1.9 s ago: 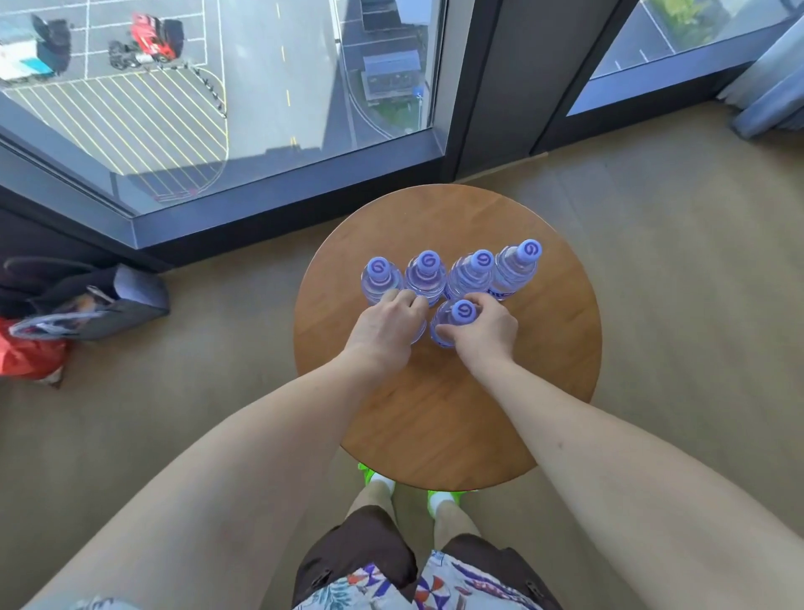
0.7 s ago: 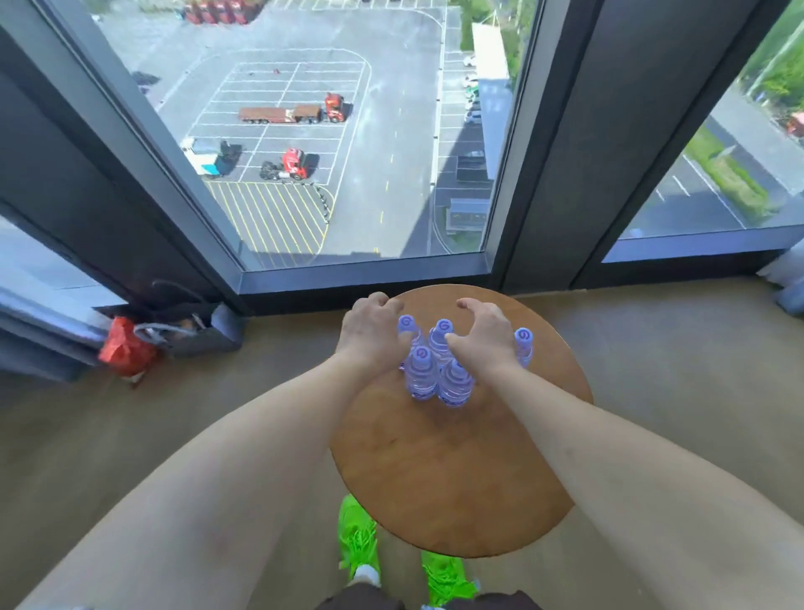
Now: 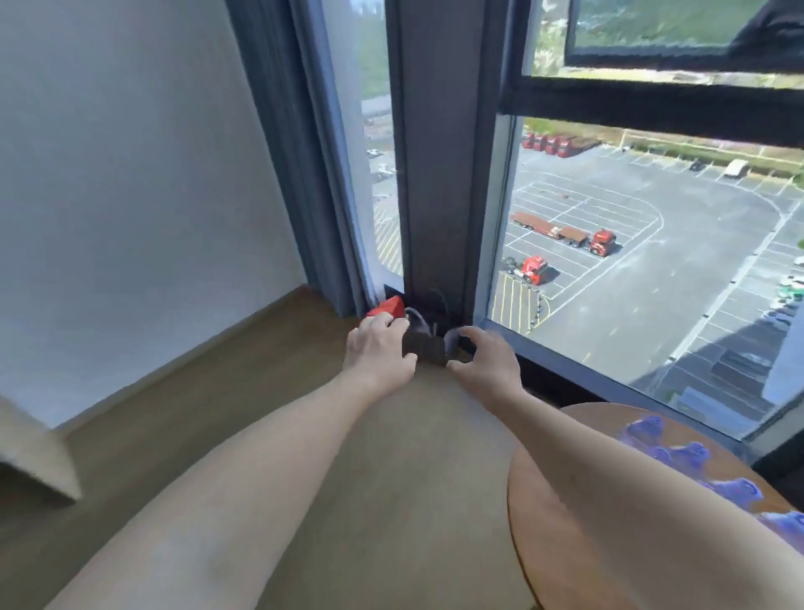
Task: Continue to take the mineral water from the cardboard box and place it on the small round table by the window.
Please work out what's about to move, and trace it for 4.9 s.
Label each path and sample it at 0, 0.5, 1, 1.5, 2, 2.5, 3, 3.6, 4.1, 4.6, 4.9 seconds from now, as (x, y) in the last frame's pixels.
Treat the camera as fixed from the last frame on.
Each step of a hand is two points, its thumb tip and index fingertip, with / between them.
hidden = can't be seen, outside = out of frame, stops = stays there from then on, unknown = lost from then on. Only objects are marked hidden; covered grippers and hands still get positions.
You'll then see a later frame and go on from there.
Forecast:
left hand: (414, 354)/(402, 327) outside outside unknown
right hand: (450, 365)/(455, 342) (36, 477)/(31, 430) outside unknown

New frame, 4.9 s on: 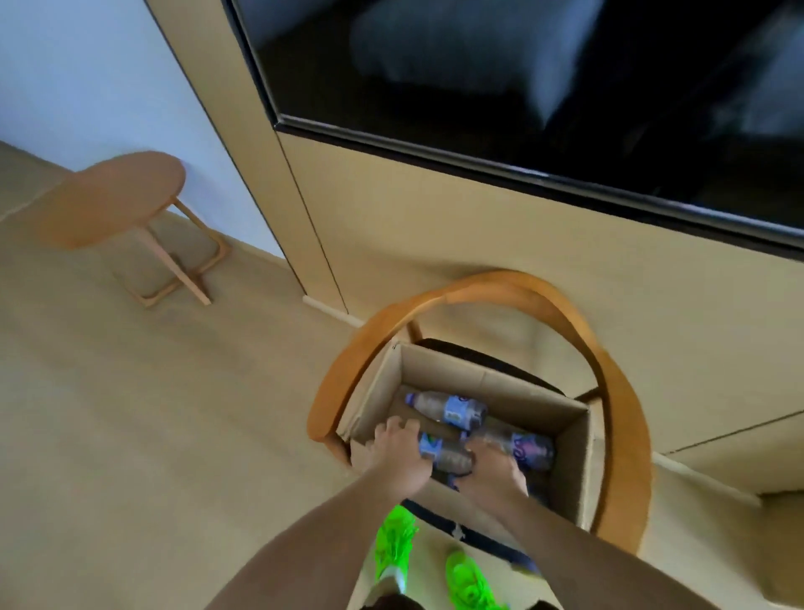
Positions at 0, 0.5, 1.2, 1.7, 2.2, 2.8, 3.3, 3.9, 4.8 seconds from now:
clear water bottle with blue cap: (440, 453) (440, 453) (450, 457) (440, 457) (448, 411) (631, 396) outside hidden hidden
clear water bottle with blue cap: hidden (480, 473) (483, 495) (488, 489) (511, 454) (733, 500) hidden hidden hidden
left hand: (428, 452)/(419, 431) (423, 440)/(420, 420) (437, 471)/(443, 444) (429, 473)/(431, 446) (449, 440)/(441, 409) (638, 440)/(644, 396) outside unknown
right hand: (449, 478)/(457, 451) (470, 478)/(487, 465) (487, 505)/(496, 476) (496, 501)/(496, 466) (494, 473)/(522, 442) (694, 473)/(734, 490) unknown

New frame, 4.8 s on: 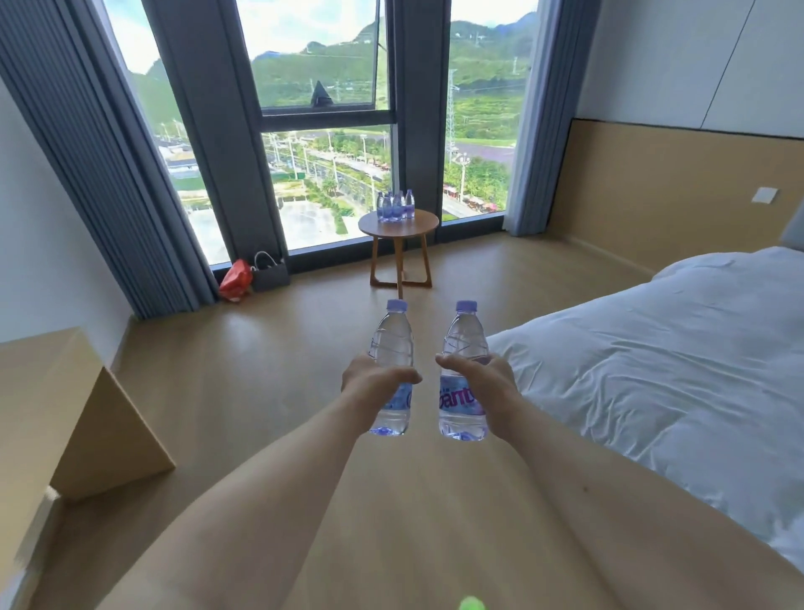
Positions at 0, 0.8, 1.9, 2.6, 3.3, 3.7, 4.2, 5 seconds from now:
clear water bottle with blue cap: (391, 369) (403, 247) (398, 198) (396, 192) (393, 196) (395, 204) (396, 213) (396, 213)
clear water bottle with blue cap: (464, 372) (449, 238) (421, 193) (413, 184) (409, 189) (410, 195) stops
left hand: (425, 374)/(393, 368) (423, 240)/(399, 240) (409, 193)/(398, 195) (404, 187)/(395, 188) (397, 191)/(392, 191) (399, 201)/(394, 202) (396, 211)/(394, 210) (397, 212)/(395, 209)
right hand: (436, 358)/(448, 360) (432, 232)/(443, 238) (412, 190)/(420, 194) (406, 182)/(414, 188) (405, 194)/(410, 190) (406, 199)/(409, 197) stops

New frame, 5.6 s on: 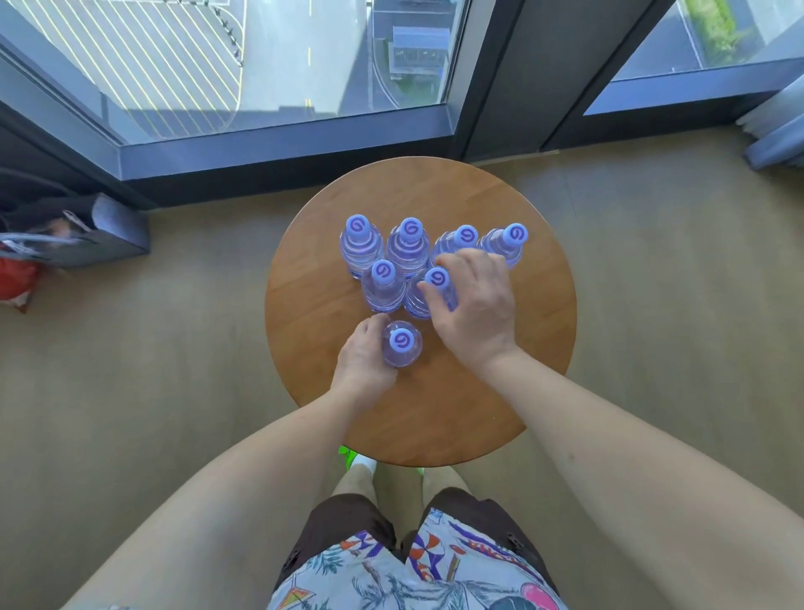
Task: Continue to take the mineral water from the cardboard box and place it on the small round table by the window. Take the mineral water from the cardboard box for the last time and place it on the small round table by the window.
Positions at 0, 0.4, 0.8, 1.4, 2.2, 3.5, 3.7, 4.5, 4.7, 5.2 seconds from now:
left hand: (391, 366)/(388, 322) (384, 377)/(383, 322) (368, 380)/(358, 333) (337, 357)/(329, 306) (329, 319)/(309, 264) unknown
right hand: (430, 282)/(447, 262) (389, 282)/(380, 251) (374, 289)/(386, 267) (403, 325)/(406, 323) (374, 276)/(384, 243) unknown

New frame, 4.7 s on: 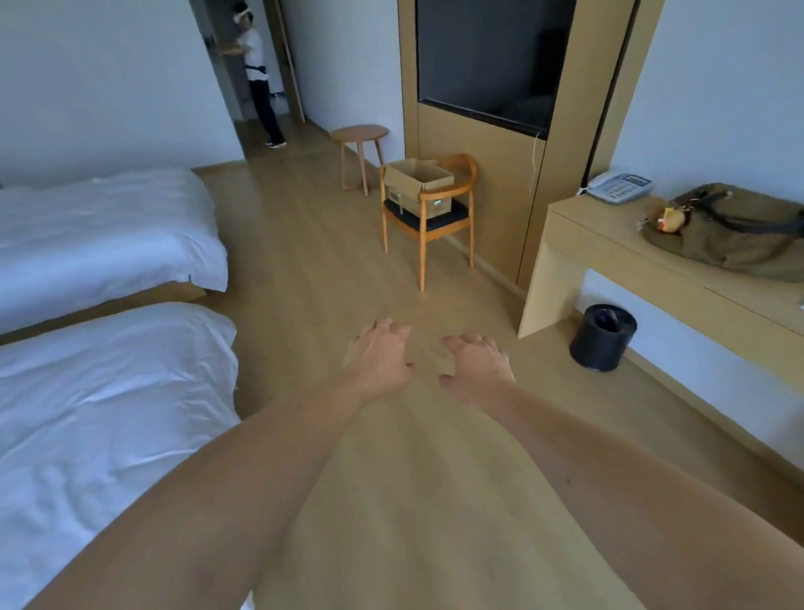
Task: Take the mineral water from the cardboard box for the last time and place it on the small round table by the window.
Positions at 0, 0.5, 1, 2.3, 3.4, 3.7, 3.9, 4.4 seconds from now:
left hand: (412, 366)/(405, 329) (347, 256)/(341, 239) (336, 218)/(333, 204) (366, 154)/(368, 151) (411, 167)/(412, 167) (418, 183)/(417, 186) (424, 187)/(419, 192) (428, 191)/(424, 197)
right hand: (441, 378)/(443, 339) (381, 263)/(386, 247) (357, 217)/(362, 209) (377, 158)/(379, 158) (412, 176)/(419, 180) (420, 194)/(429, 196) (422, 204)/(431, 202) (428, 206)/(431, 205)

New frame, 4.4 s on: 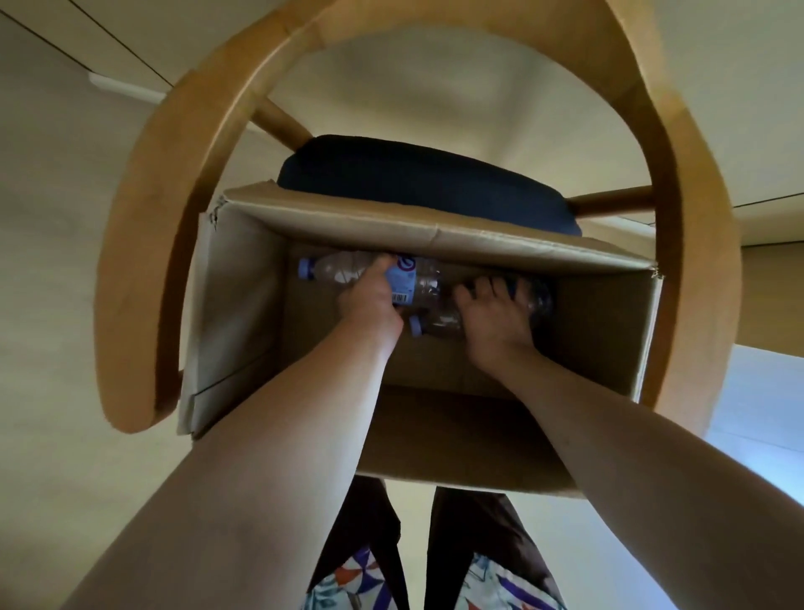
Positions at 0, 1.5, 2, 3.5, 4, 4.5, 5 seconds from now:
clear water bottle with blue cap: (372, 277) hidden hidden hidden hidden outside outside
clear water bottle with blue cap: (482, 311) outside hidden hidden outside outside outside
right hand: (473, 326)/(456, 293) outside unknown

